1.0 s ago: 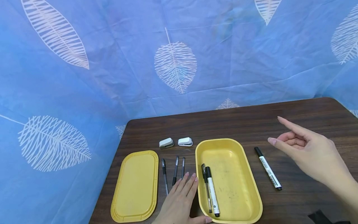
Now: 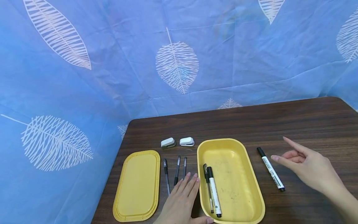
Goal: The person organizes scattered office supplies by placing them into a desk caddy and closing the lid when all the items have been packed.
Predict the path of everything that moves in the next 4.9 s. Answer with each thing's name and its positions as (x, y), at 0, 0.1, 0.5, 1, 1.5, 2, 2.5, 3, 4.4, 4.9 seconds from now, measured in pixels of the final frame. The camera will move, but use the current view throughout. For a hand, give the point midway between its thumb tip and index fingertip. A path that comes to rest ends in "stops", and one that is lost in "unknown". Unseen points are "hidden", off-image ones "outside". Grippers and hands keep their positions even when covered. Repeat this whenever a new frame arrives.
white marker with black cap: (271, 169) (271, 169) (271, 169) (271, 169) (271, 169) (271, 169) (272, 170) (272, 167) (260, 155) (252, 154)
right hand: (284, 147) (284, 149) (282, 156) (278, 161) (276, 164) (276, 166) (275, 168) (277, 168) (264, 157) (257, 156)

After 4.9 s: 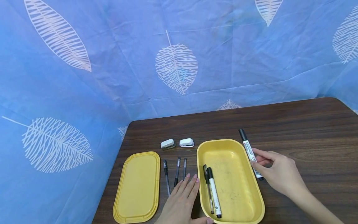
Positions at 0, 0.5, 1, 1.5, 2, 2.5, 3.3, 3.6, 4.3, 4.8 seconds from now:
white marker with black cap: (251, 154) (244, 156) (237, 160) (231, 169) (226, 178) (224, 183) (224, 186) (223, 190) stops
right hand: (256, 156) (248, 158) (242, 163) (235, 170) (230, 179) (228, 185) stops

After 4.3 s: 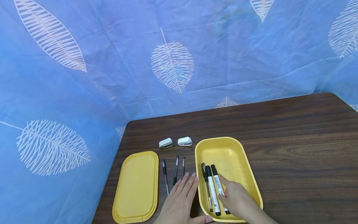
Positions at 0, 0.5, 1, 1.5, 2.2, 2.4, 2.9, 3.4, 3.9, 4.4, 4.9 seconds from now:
right hand: (223, 186) (224, 184) (222, 185) (222, 184) (225, 176) (225, 168) (234, 154) (241, 154) (250, 165) (253, 173) (256, 182)

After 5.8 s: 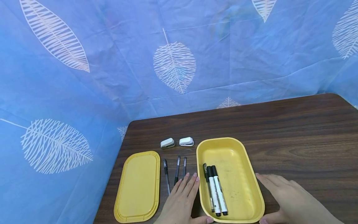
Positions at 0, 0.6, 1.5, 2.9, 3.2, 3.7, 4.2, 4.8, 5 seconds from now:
left hand: (209, 195) (209, 194) (209, 194) (198, 180) (193, 172) (186, 156) (174, 134) (177, 120) (178, 117)

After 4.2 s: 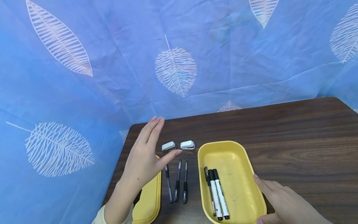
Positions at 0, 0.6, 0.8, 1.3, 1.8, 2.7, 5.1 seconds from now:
left hand: (176, 137) (178, 122) (179, 120) (181, 119) (185, 124) (189, 140) (193, 143)

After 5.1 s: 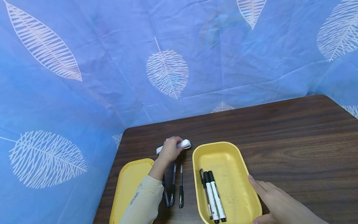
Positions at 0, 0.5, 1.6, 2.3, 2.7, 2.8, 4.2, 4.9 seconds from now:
small white stapler: (183, 144) (183, 138) (205, 136) (219, 145) (223, 151) (223, 151) (225, 156) (225, 157)
left hand: (187, 145) (186, 139) (209, 137) (222, 145) (226, 151) (226, 152) (228, 157) (228, 157)

